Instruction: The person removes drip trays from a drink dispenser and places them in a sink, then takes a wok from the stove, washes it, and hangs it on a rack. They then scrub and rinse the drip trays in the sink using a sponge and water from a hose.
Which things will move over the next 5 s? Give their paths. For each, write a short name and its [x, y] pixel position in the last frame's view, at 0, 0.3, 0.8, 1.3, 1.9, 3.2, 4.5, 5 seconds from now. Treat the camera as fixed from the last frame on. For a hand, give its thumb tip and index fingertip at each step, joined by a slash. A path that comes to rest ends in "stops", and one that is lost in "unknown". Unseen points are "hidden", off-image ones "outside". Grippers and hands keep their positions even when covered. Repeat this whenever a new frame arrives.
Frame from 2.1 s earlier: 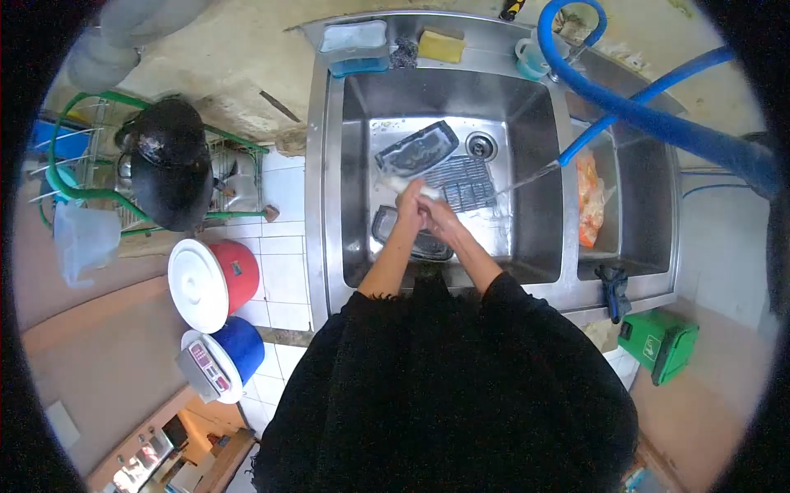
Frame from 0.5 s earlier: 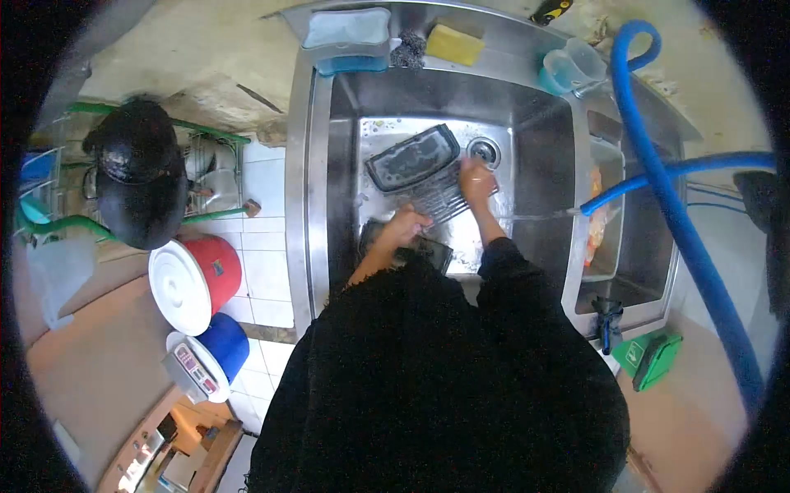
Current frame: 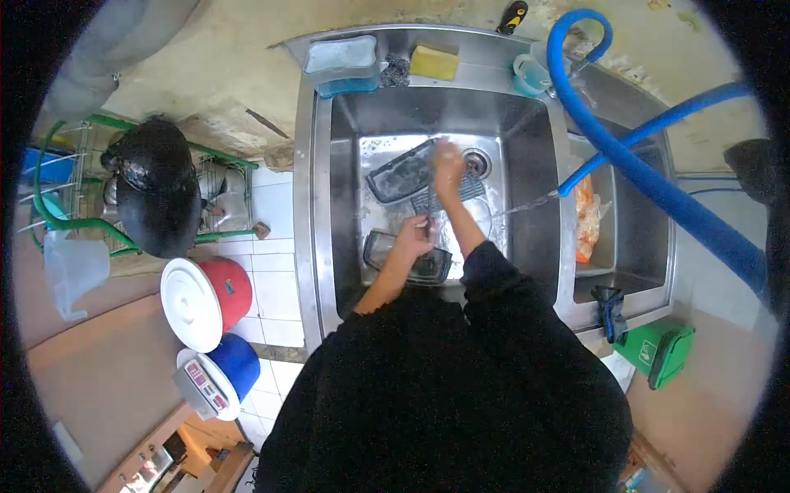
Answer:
soft yellow sponge: [442, 150] [411, 180] [462, 212] [466, 187] [467, 174] [406, 135] [329, 51] [329, 51]
gray slotted drip tray grate: [432, 197] [421, 157] [439, 211] [459, 240] stops
gray slotted drip tray grate: [462, 189] [462, 189] [462, 189] [442, 182] [441, 195] [389, 187] [543, 241] [520, 211]
left hand: [421, 214]/[427, 215] [412, 206]/[427, 211] [409, 222]/[404, 227] [417, 218]/[408, 211] [423, 219]/[416, 201] [386, 227]/[390, 226] [542, 210]/[541, 203] [514, 162]/[504, 164]
right hand: [438, 142]/[439, 149] [405, 165]/[411, 165] [455, 202]/[461, 205] [457, 185]/[469, 178] [460, 168]/[466, 173] [413, 113]/[401, 123] [543, 213]/[546, 203] [514, 190]/[518, 184]

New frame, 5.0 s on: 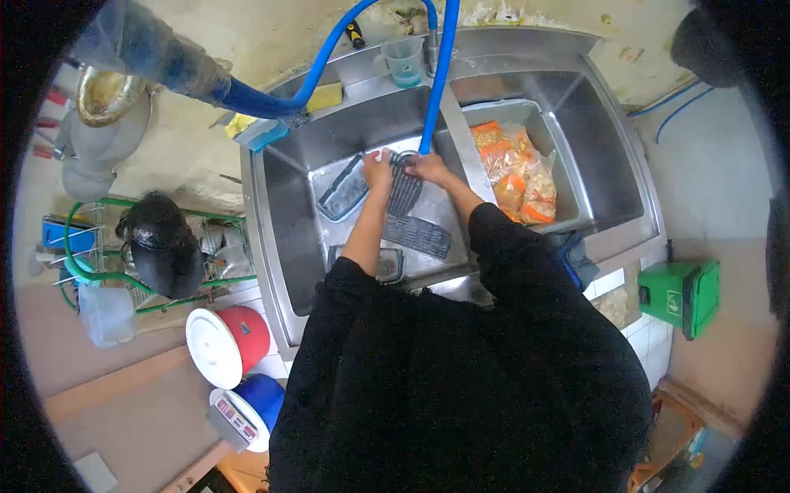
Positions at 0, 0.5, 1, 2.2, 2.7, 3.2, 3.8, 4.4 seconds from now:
gray slotted drip tray grate: [417, 235] [417, 235] [417, 235] [404, 240] [400, 238] [399, 214] [428, 175] [396, 194]
gray slotted drip tray grate: [402, 184] [394, 193] [386, 202] [296, 316] [295, 324] stops
left hand: [384, 146]/[382, 151] [442, 163]/[432, 162] [354, 187]/[347, 187] [342, 341]/[336, 338] [325, 330]/[327, 334] [362, 241]/[359, 232] [427, 176]/[423, 172] [364, 179]/[357, 176]
right hand: [406, 170]/[414, 164] [432, 174]/[440, 160] [400, 205]/[406, 206] [433, 240]/[435, 224] [419, 241]/[421, 223] [403, 211]/[406, 207] [434, 153]/[445, 161] [408, 186]/[412, 178]

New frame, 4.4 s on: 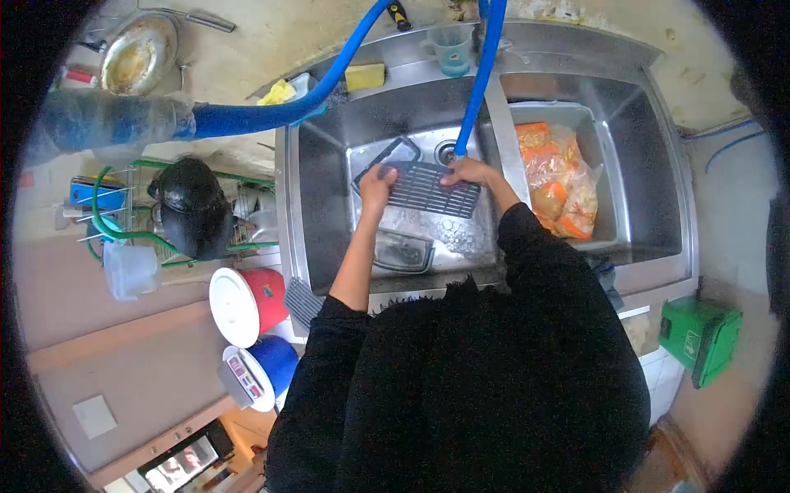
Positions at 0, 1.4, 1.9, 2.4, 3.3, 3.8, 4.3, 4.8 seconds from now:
gray slotted drip tray grate: [430, 189] [323, 300] [324, 304] [321, 313] stops
dark drip tray with white rim: [397, 251] [435, 233] [454, 179] [441, 186] [452, 187] [445, 196] [444, 182] [465, 160]
left hand: [395, 172]/[389, 168] [324, 315]/[298, 307] [322, 310]/[297, 299] [405, 237]/[391, 214] [449, 168]/[444, 169] [424, 201]/[420, 187] [411, 223]/[415, 211] [428, 191]/[435, 185]
right hand: [442, 184]/[448, 175] [460, 248]/[462, 245] [445, 168]/[453, 173] [467, 150]/[464, 163] [443, 168]/[440, 173] [440, 164]/[436, 170] [467, 152]/[466, 134] [505, 136]/[498, 115]

